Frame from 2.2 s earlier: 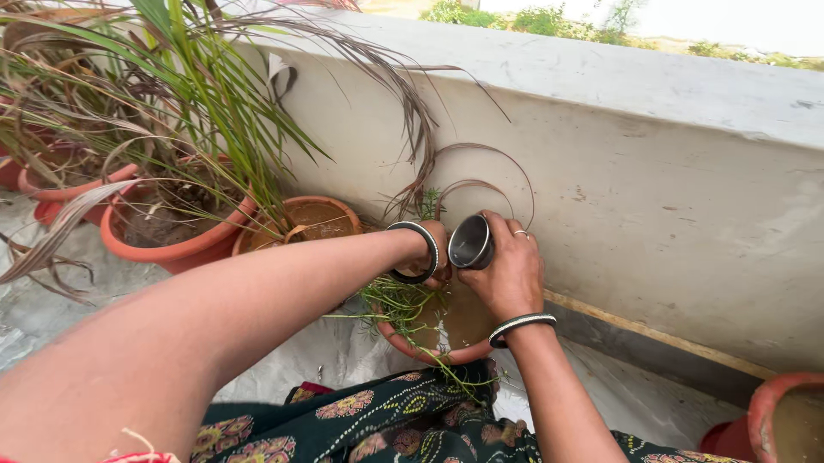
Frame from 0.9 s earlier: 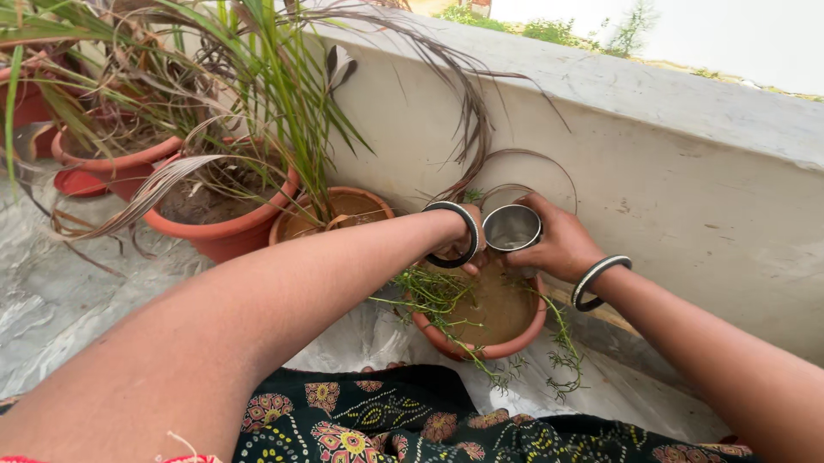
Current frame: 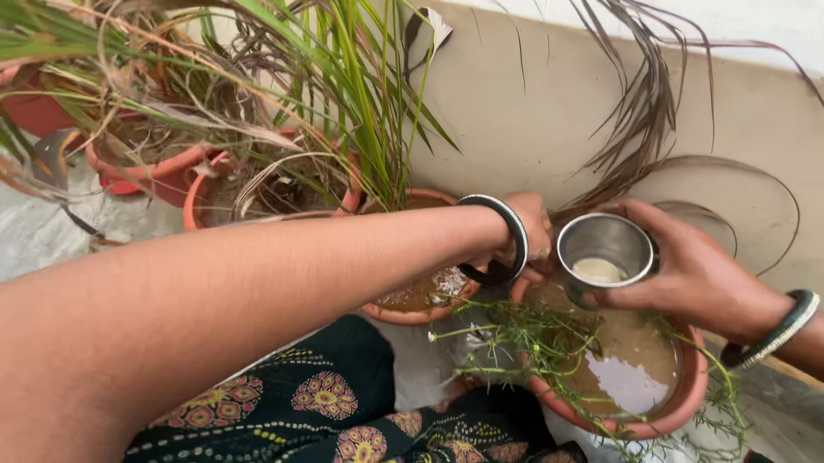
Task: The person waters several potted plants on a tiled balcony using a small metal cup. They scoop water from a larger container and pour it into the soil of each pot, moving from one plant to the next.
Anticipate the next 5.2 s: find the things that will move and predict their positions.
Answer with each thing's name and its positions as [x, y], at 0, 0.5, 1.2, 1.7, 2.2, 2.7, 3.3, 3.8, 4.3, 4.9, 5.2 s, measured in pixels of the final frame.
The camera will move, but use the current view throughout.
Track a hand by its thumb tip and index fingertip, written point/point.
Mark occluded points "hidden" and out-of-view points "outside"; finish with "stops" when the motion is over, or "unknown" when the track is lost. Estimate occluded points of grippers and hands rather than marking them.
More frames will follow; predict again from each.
small steel cup: [604, 256] [444, 195] [376, 207] [351, 206] [360, 205] [316, 206] [319, 201] [358, 170] [405, 132] [429, 170] [433, 168]
terracotta pot with broad-leaved, partly dried palm plant: [264, 206] [264, 206] [264, 206] [264, 206] [264, 206] [264, 206] [246, 232] [266, 234] [263, 259] [235, 250] [235, 250]
left hand: [549, 266]/[546, 265] [418, 192]/[427, 192] [357, 226]/[350, 213] [347, 240]/[347, 237] [328, 233]/[330, 241] [311, 248]/[311, 247] [331, 262]/[318, 264] [327, 264]/[312, 267] [370, 195]/[359, 201] [360, 188]/[348, 182] [392, 255]/[394, 251]
right hand: [588, 305]/[597, 224] [429, 222]/[438, 166] [351, 231]/[380, 183] [327, 228]/[358, 187] [336, 227]/[363, 186] [296, 232]/[322, 186] [299, 226]/[323, 181] [404, 224]/[392, 208] [366, 158]/[375, 128] [414, 186]/[427, 158] [416, 188]/[431, 146]

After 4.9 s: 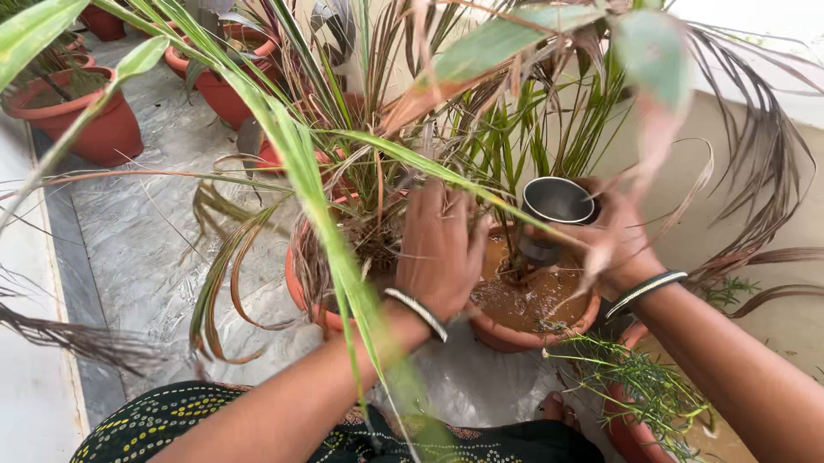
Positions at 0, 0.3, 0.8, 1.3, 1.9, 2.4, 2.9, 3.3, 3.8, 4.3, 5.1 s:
small steel cup: [556, 213] [563, 214] [568, 255] [501, 229] [495, 218] [495, 218] [486, 222] [484, 225] [491, 240] [484, 246] [479, 248]
left hand: [488, 220]/[475, 210] [488, 290]/[491, 285] [473, 234]/[473, 228] [418, 265]/[422, 257] [408, 304]/[409, 298] [444, 268]/[436, 254] [459, 288]/[454, 280] [432, 284]/[442, 268] [434, 288]/[442, 270] [459, 299]/[441, 294] [398, 290]/[398, 284]
right hand: [538, 228]/[553, 199] [544, 231]/[562, 188] [564, 287]/[549, 223] [520, 250]/[517, 230] [509, 239]/[512, 214] [524, 245]/[523, 220] [504, 255]/[508, 235] [520, 257]/[524, 237] [480, 273]/[480, 256] [509, 239]/[509, 223] [496, 269]/[490, 255]

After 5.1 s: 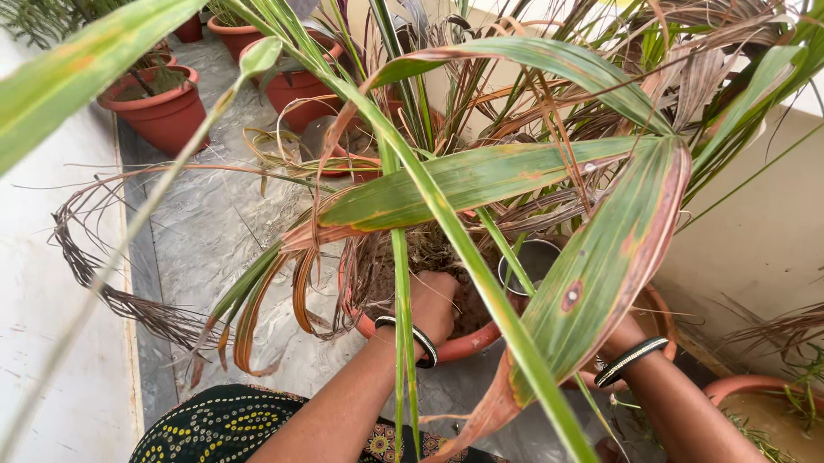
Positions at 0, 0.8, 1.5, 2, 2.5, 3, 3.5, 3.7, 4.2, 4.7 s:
small steel cup: [530, 270] [533, 278] [534, 285] [536, 288] [535, 284] [533, 279] [532, 274] [534, 277] [533, 280] [532, 269]
left hand: [447, 312]/[446, 306] [452, 320]/[450, 315] [499, 319]/[501, 310] [486, 334]/[488, 325] [493, 333]/[482, 329] [484, 326]/[471, 320] [484, 311]/[476, 305] [473, 313]/[463, 318] [489, 323]/[464, 326] [484, 302]/[477, 308]
right hand: [550, 294]/[542, 277] [527, 308]/[527, 293] [552, 299]/[537, 291] [545, 305]/[530, 293] [546, 301]/[541, 282] [588, 291]/[566, 287] [573, 286]/[550, 281] [565, 287]/[545, 280] [567, 295]/[553, 285] [553, 292]/[550, 275]

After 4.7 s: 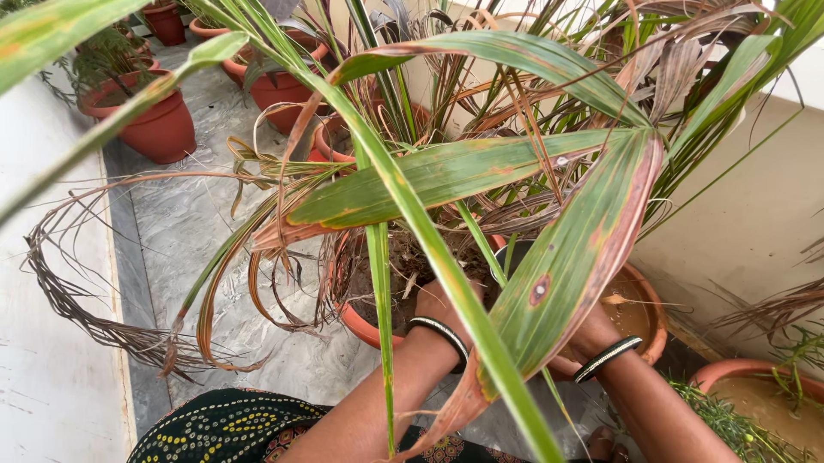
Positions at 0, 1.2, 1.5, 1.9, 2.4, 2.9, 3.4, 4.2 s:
left hand: [472, 299]/[466, 305] [495, 290]/[496, 267] [473, 336]/[473, 322] [448, 333]/[458, 319] [474, 318]/[481, 272] [469, 340]/[457, 332] [485, 296]/[480, 296] [517, 278]/[508, 279]
right hand: [540, 285]/[537, 269] [540, 285]/[530, 271] [535, 292]/[528, 275] [523, 293]/[523, 272] [531, 293]/[527, 276] [526, 299]/[523, 282] [533, 293]/[538, 266] [564, 266]/[557, 256]

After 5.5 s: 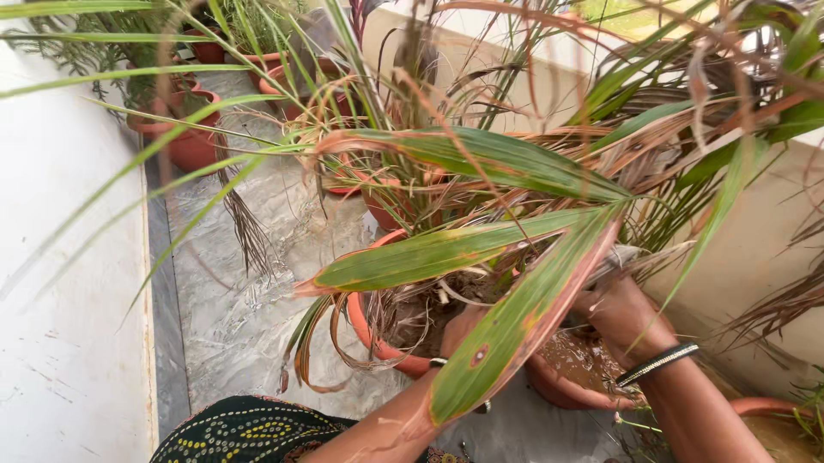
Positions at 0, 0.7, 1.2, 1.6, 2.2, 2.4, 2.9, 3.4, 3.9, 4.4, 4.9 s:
small steel cup: [605, 266] [544, 283] [555, 278] [542, 276] [541, 276] [550, 276] [541, 283] [540, 282] [538, 280] [523, 279] [519, 290]
left hand: [517, 331]/[510, 306] [490, 348]/[484, 343] [486, 329]/[484, 317] [455, 336]/[456, 324] [463, 316]/[471, 310] [486, 325]/[489, 322] [471, 323]/[473, 319] [482, 321]/[486, 322] [463, 333]/[476, 325] [454, 313]/[456, 306] [449, 320]/[454, 312]
right hand: [554, 291]/[555, 256] [559, 300]/[535, 301] [543, 305]/[536, 306] [539, 295]/[535, 294] [539, 299]/[539, 294] [542, 300]/[539, 299] [533, 302]/[537, 299] [529, 301]/[534, 300] [540, 299]/[543, 282] [528, 299]/[536, 264] [509, 321]/[512, 271]

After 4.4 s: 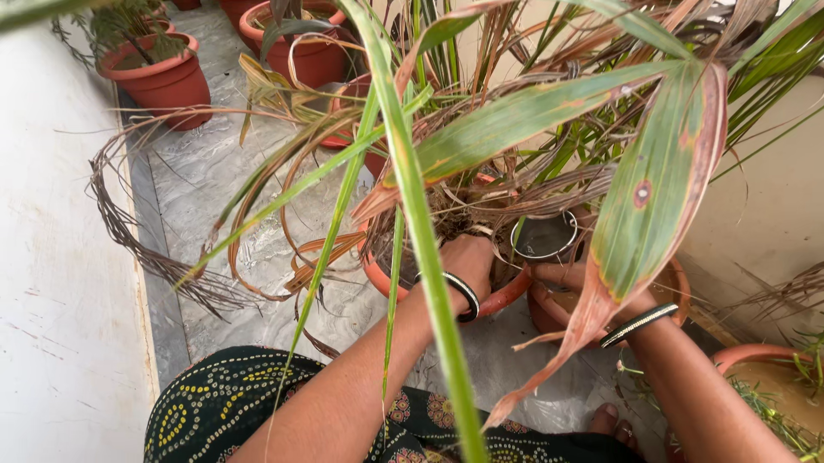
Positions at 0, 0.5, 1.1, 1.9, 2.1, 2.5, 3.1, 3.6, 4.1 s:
small steel cup: [545, 240] [541, 251] [542, 253] [542, 257] [536, 249] [543, 254] stops
left hand: [474, 276]/[476, 270] [469, 283]/[473, 276] [461, 269]/[465, 265] [454, 268]/[468, 261] [454, 266]/[459, 264] [467, 282]/[467, 273] [506, 292]/[493, 282] [468, 271]/[477, 270] [453, 282]/[455, 277]
right hand: [550, 260]/[558, 226] [531, 283]/[534, 233] [534, 287]/[533, 234] [536, 292]/[537, 227] [538, 286]/[533, 226] [527, 284]/[536, 230] [529, 292]/[534, 240] stops

